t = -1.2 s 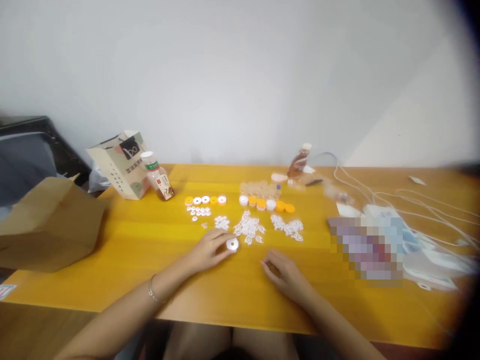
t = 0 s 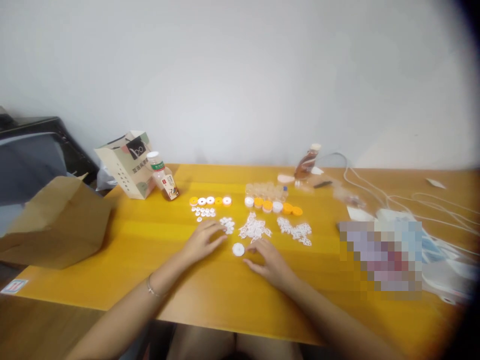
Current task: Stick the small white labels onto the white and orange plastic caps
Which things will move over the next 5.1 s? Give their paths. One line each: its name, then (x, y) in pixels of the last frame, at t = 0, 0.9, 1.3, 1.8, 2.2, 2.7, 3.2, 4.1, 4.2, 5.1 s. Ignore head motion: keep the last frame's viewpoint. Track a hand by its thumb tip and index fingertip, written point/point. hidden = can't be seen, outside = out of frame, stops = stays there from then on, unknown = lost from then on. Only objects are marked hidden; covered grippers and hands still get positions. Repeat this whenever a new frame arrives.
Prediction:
left hand: (224, 236)/(228, 229) (207, 226)/(209, 227) (214, 227)/(215, 229) (230, 240)/(232, 240) (238, 247)/(240, 246) (237, 250)/(241, 248) (233, 251)/(239, 245) (232, 254)/(240, 250) (233, 255)/(239, 251) (239, 247)/(239, 247)
right hand: (248, 258)/(249, 254) (241, 254)/(239, 245) (242, 253)/(241, 246) (242, 252)/(240, 245) (242, 253)/(240, 245) (243, 253)/(240, 245) (244, 255)/(239, 245) (245, 254)/(238, 250) stops

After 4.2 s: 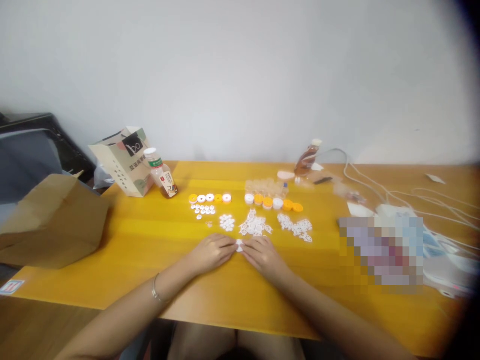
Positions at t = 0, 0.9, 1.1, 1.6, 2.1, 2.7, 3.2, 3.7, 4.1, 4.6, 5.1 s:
white round plastic cap: (239, 245) (241, 245) (241, 233) (245, 226) (243, 228) stops
left hand: (233, 253)/(240, 248) (239, 245)/(239, 244) (238, 232)/(239, 229) (233, 227)/(237, 222) (226, 228)/(227, 225) (226, 228)/(227, 229) (226, 223)/(228, 224) (227, 222)/(227, 222) (233, 234)/(239, 230) (236, 238)/(243, 235) (234, 235)/(242, 233)
right hand: (245, 252)/(238, 250) (245, 252)/(238, 249) (244, 237)/(241, 231) (246, 231)/(245, 222) (245, 234)/(243, 222) (246, 233)/(244, 220) (245, 234)/(244, 222) stops

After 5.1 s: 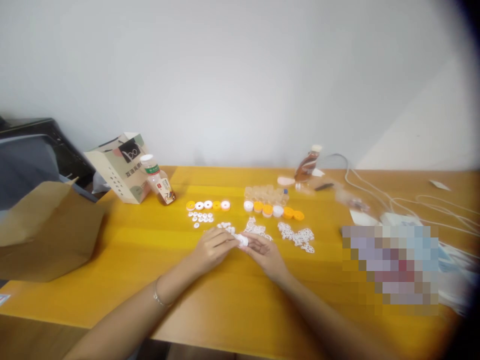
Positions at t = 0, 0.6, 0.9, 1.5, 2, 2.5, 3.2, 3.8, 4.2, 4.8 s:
left hand: (232, 245)/(240, 244) (240, 244)/(239, 239) (241, 245)/(240, 241) (233, 236)/(234, 233) (232, 237)/(235, 235) (233, 237)/(233, 237) (229, 237)/(229, 236) (232, 249)/(240, 249) (231, 245)/(240, 243) (238, 241)/(240, 240)

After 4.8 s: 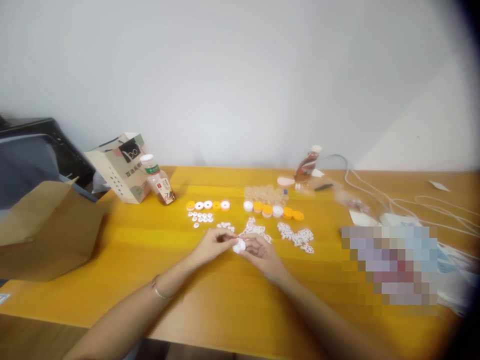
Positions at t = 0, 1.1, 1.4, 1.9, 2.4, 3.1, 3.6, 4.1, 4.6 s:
orange round plastic cap: (257, 206) (257, 206) (257, 206) (258, 207) (230, 224) (237, 236) (239, 240) (240, 243) (241, 246)
left hand: (237, 241)/(239, 240) (238, 240)/(238, 241) (237, 221)/(239, 222) (263, 210)/(261, 204) (228, 227)/(232, 212) (237, 245)/(239, 230) (240, 249)/(241, 232) (243, 252)/(244, 237) (242, 253)/(245, 239)

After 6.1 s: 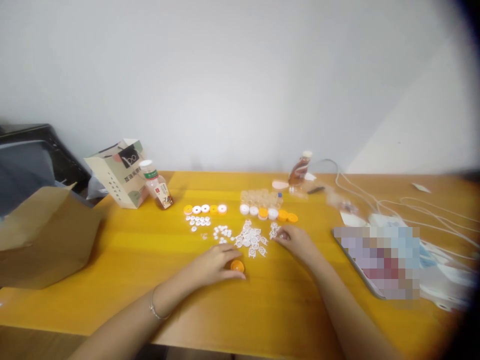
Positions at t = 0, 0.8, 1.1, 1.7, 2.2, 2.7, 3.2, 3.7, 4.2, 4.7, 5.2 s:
small white patterned piece: (275, 233) (272, 229) (267, 228) (244, 238) (240, 239) (241, 240) (242, 242) (241, 244) (242, 246) (243, 245) (251, 239)
left hand: (243, 277)/(244, 260) (237, 246)/(239, 249) (234, 247)/(237, 247) (233, 235)/(234, 230) (235, 237)/(235, 229) (234, 239)/(235, 234) (237, 239)/(239, 235) (240, 242)/(241, 237) stops
right hand: (277, 236)/(278, 239) (274, 232)/(272, 236) (268, 227)/(274, 230) (250, 236)/(250, 235) (249, 239)/(251, 241) (247, 239)/(248, 239) (245, 243)/(240, 239) (244, 243)/(240, 240) (242, 245)/(239, 245) (246, 244)/(244, 241) (253, 236)/(255, 235)

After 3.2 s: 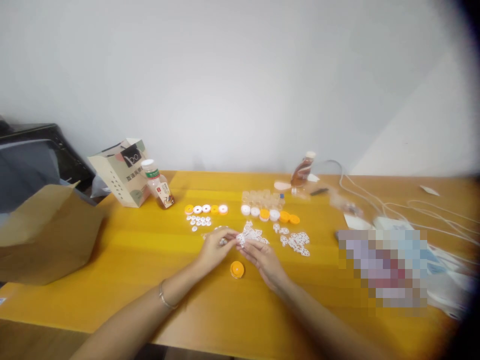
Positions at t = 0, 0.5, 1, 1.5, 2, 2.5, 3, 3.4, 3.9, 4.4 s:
right hand: (246, 244)/(241, 239) (244, 244)/(240, 241) (242, 246)/(239, 246) (247, 245)/(244, 242) (254, 237)/(256, 236) (252, 238)/(254, 238) (248, 241)/(249, 234) (246, 244)/(246, 235) stops

